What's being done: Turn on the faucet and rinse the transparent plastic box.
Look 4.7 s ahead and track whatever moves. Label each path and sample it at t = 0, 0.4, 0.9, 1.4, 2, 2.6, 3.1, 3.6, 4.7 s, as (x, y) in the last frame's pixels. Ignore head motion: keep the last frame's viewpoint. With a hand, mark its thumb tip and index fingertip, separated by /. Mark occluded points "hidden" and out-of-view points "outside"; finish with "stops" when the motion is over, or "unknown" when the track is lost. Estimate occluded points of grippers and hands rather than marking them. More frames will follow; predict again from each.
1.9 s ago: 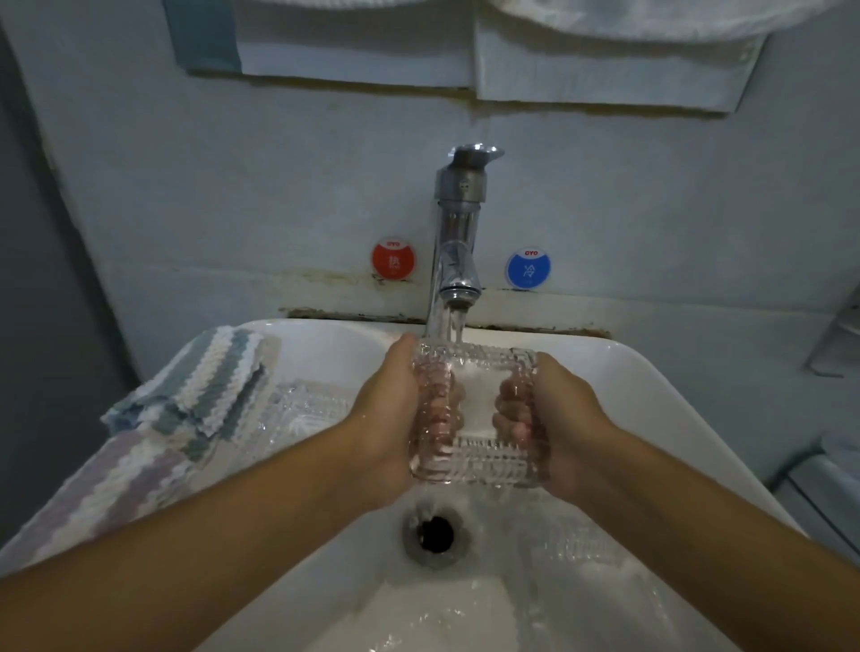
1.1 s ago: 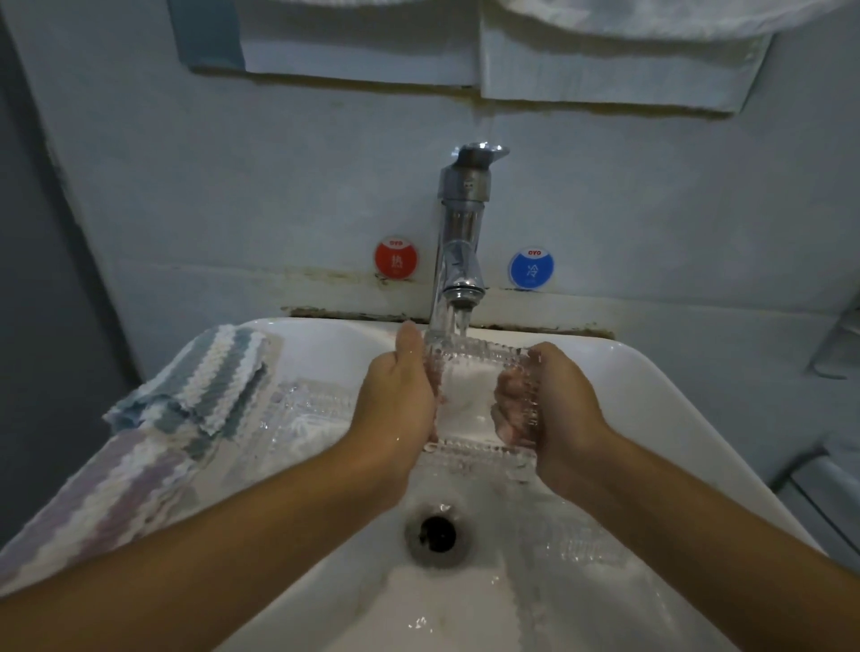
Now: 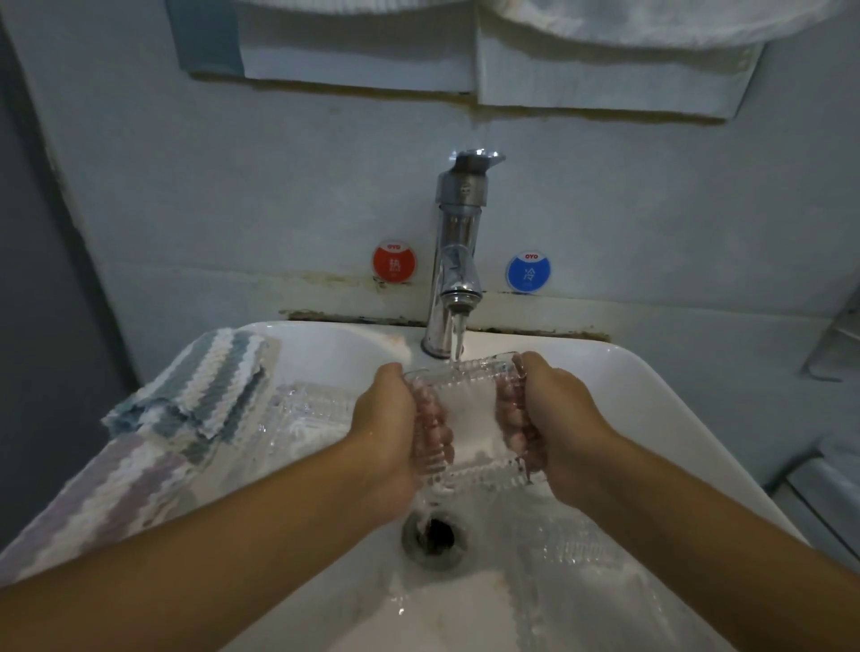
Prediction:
left hand: (410, 371)/(426, 398) (408, 352)/(450, 405) (413, 361)/(438, 402) (418, 343)/(439, 399) (422, 362)/(452, 395) (417, 360)/(462, 405) (414, 352)/(443, 402) (419, 323)/(441, 400) (444, 341)/(432, 348)
right hand: (514, 369)/(505, 396) (526, 375)/(514, 392) (524, 376)/(513, 395) (505, 357)/(514, 388) (523, 368)/(508, 395) (522, 394)/(515, 402) (522, 385)/(516, 396) (531, 350)/(511, 395) (460, 347)/(466, 351)

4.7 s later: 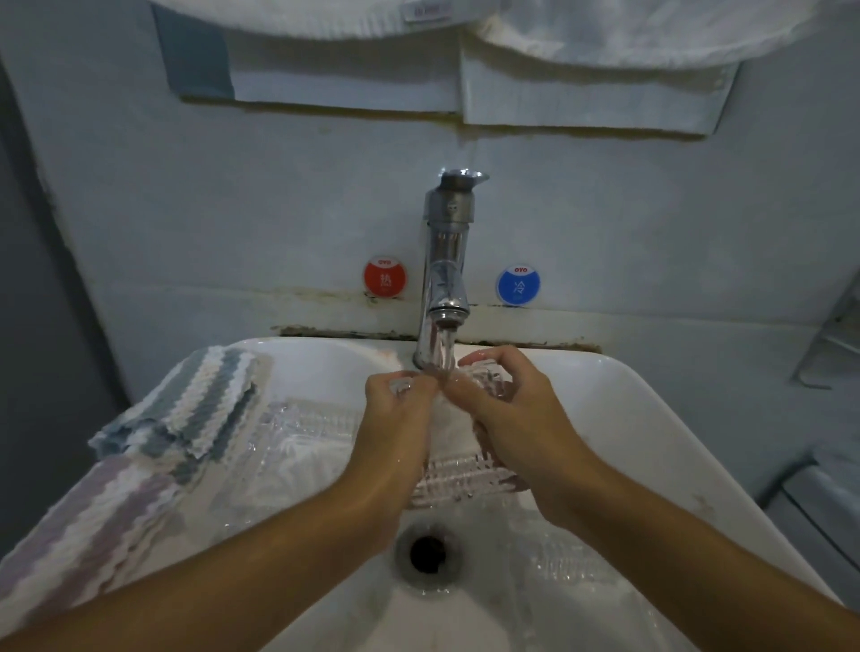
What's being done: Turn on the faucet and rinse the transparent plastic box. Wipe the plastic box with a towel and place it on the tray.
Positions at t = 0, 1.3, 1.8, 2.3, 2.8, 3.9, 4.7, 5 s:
small clear ribbed square box: (457, 434) (444, 443) (480, 443) (452, 446) (450, 449) (447, 456) (413, 449) (388, 434)
pink and white striped towel: (87, 535) (87, 535) (87, 535) (87, 535) (87, 535) (50, 569) (88, 453) (286, 493)
chrome faucet lever: (458, 180) (458, 180) (458, 180) (458, 180) (461, 192) (451, 203) stops
left hand: (434, 357)/(423, 363) (396, 354)/(406, 397) (470, 381)/(459, 417) (372, 246)/(390, 265) (449, 195)/(468, 168) (74, 431)/(64, 516) (110, 359)/(134, 368) (255, 401)/(319, 414)
right hand: (449, 362)/(456, 366) (489, 354)/(443, 425) (472, 421)/(446, 447) (476, 431)/(458, 429) (473, 428)/(461, 422) (477, 451)/(389, 393) (443, 410)/(397, 353) (428, 407)/(401, 325)

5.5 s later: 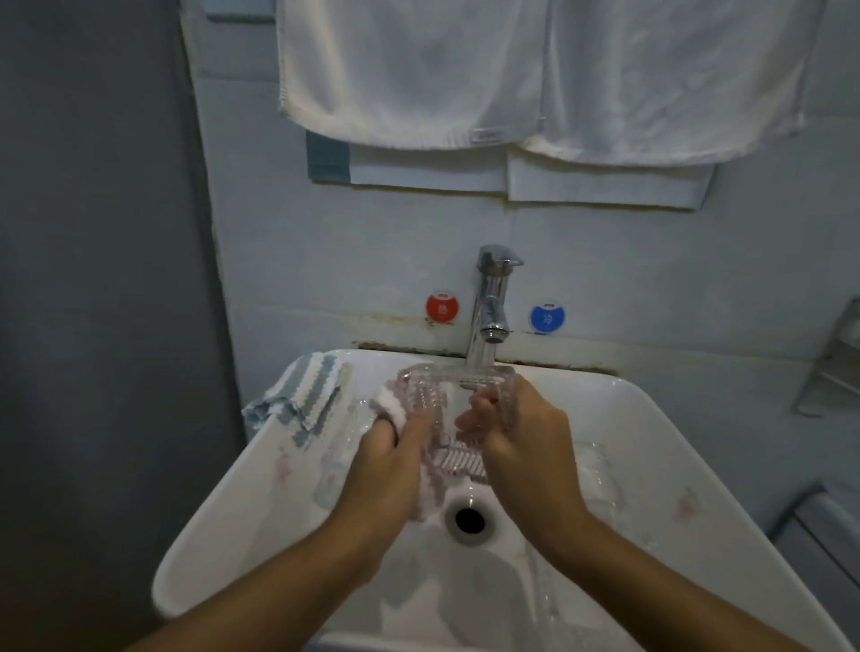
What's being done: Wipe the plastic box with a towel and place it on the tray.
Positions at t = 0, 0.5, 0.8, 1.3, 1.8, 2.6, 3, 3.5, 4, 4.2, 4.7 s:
small clear ribbed square box: (458, 422) (463, 420) (451, 459) (442, 427) (446, 435) (449, 412) (447, 427) (457, 395) (441, 422) (443, 425) (433, 440)
pink and white striped towel: (407, 437) (420, 454) (414, 439) (400, 436) (401, 444) (413, 443) (392, 451) (440, 471) (415, 436) (417, 440) (421, 453)
left hand: (418, 404)/(434, 410) (438, 415)/(443, 429) (414, 425)/(408, 450) (401, 404)/(412, 413) (416, 415)/(415, 444) (433, 402)/(435, 412) (409, 412)/(416, 421) (402, 386)/(453, 392) (373, 371)/(436, 380) (381, 374)/(450, 388) (400, 383)/(456, 396)
right hand: (476, 392)/(468, 404) (479, 397)/(467, 407) (461, 440)/(461, 436) (468, 426)/(457, 425) (455, 421)/(464, 376) (474, 404)/(471, 414) (458, 418)/(465, 381) (497, 380)/(496, 406) (471, 400)/(451, 424) (469, 404)/(451, 437) (456, 420)/(438, 435)

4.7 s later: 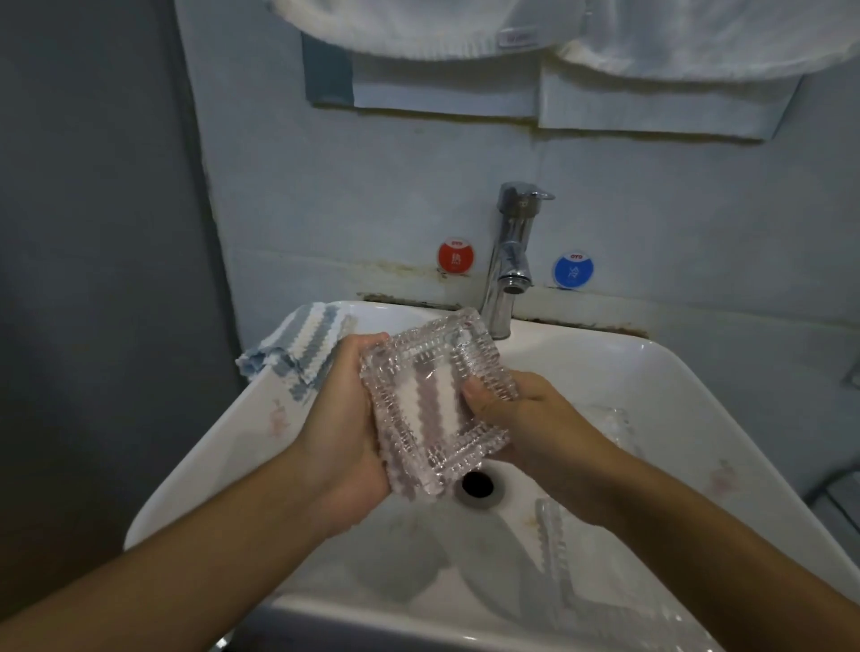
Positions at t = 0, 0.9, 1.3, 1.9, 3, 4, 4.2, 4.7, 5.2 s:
small clear ribbed square box: (439, 398) (437, 407) (453, 409) (449, 407) (473, 379) (470, 393) (481, 389) (484, 386) (463, 395)
pink and white striped towel: (423, 410) (411, 421) (376, 361) (415, 372) (455, 374) (483, 377) (472, 387) (443, 366) (466, 453)
left hand: (403, 332)/(467, 349) (378, 340)/(420, 367) (396, 344)/(398, 353) (431, 386)/(428, 328) (502, 427)/(511, 396) (494, 369)/(514, 405) (495, 431)/(477, 451) (485, 422)/(475, 417) (433, 402)/(464, 403)
right hand: (467, 377)/(446, 392) (463, 398)/(446, 405) (505, 350)/(434, 408) (502, 336)/(418, 374) (526, 312)/(434, 347) (512, 322)/(429, 373) (531, 321)/(444, 371) (524, 311)/(440, 354) (463, 358)/(433, 352)

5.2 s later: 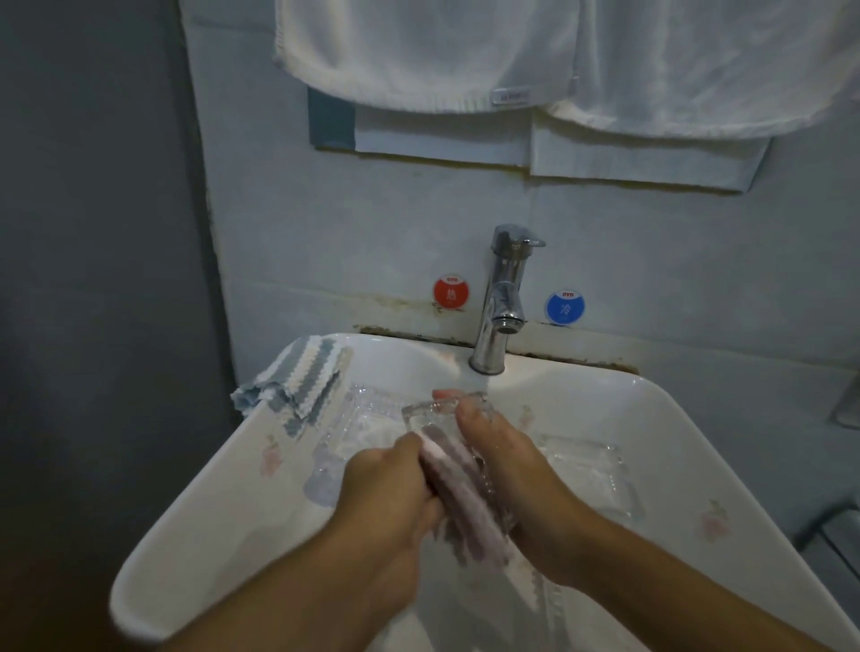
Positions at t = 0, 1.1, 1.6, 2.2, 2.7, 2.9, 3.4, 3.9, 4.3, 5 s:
small clear ribbed square box: (457, 437) (496, 421) (469, 427) (457, 426) (492, 421) (481, 433) (470, 446) (456, 443) (747, 581) outside
pink and white striped towel: (460, 495) (431, 434) (394, 435) (444, 465) (282, 442) (224, 461) (237, 468) (229, 464) stops
left hand: (427, 442)/(458, 443) (373, 399)/(416, 418) (371, 396)/(404, 401) (410, 402)/(458, 419) (272, 388)/(281, 384) (212, 406)/(210, 409) (233, 407)/(224, 431) (413, 423)/(435, 462) (831, 584)/outside outside
right hand: (458, 402)/(428, 391) (524, 354)/(447, 392) (477, 402)/(449, 402) (469, 430)/(455, 447) (497, 436)/(484, 441) (482, 437)/(471, 449) (465, 454)/(457, 464) (474, 442)/(462, 457) outside outside

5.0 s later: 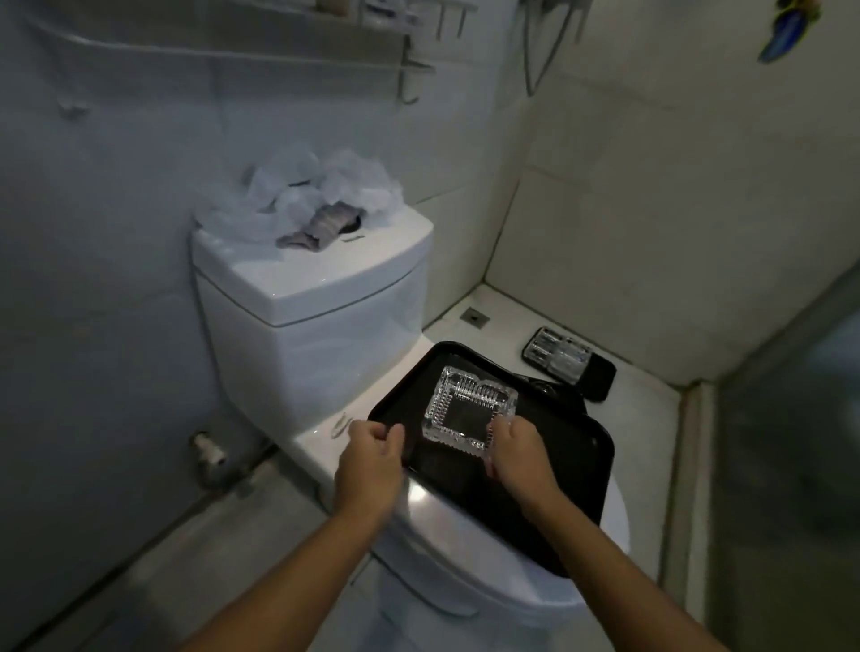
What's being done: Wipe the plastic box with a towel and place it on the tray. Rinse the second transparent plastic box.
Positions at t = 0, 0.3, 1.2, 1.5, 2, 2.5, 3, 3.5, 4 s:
small clear ribbed square box: (469, 411) (464, 378) (456, 380) (451, 380) (451, 380) (451, 380) hidden hidden hidden
left hand: (398, 423)/(392, 439) (396, 430)/(390, 466) (393, 433)/(389, 462) (385, 432)/(384, 473) (337, 413)/(338, 434) outside unknown
right hand: (501, 422)/(490, 456) (485, 383)/(474, 394) (476, 379)/(483, 396) (480, 371)/(491, 399) (464, 354)/(464, 376) (18, 171)/outside unknown

